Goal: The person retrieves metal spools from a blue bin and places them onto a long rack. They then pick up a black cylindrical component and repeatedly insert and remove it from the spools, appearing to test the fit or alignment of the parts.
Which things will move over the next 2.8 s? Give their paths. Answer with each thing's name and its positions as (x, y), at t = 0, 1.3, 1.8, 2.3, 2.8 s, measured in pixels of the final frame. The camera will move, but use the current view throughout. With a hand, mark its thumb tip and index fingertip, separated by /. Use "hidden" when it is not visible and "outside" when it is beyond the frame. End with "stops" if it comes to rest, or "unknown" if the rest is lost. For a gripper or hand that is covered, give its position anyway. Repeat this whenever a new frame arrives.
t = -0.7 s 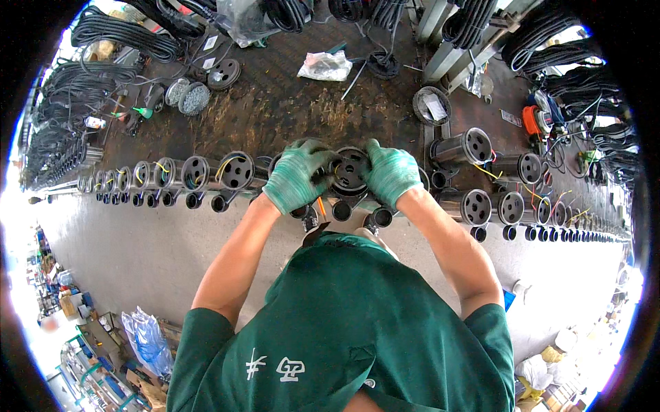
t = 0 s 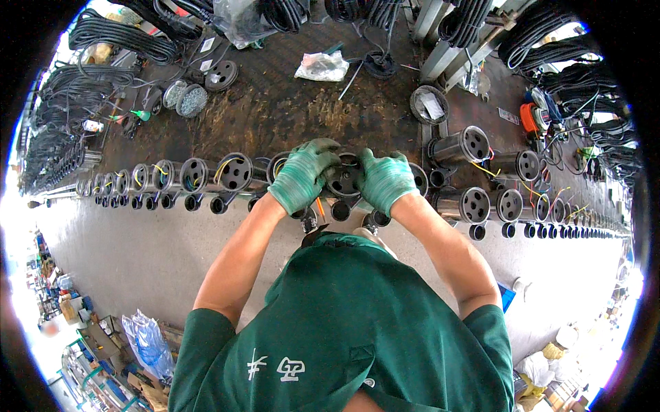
round dark metal end cap with holes: (345, 174) (357, 180) (348, 178) (358, 176) (371, 173)
round dark metal end cap with holes: (415, 180) (415, 180) (415, 180) (422, 189) (383, 168)
left hand: (330, 173)/(339, 157) (356, 200)/(359, 162) (350, 202)/(353, 155) (397, 208)/(413, 156) (371, 185)/(332, 132)
right hand: (360, 174)/(367, 160) (440, 193)/(438, 179) (433, 204)/(433, 189) (429, 217)/(428, 198) (411, 180)/(400, 165)

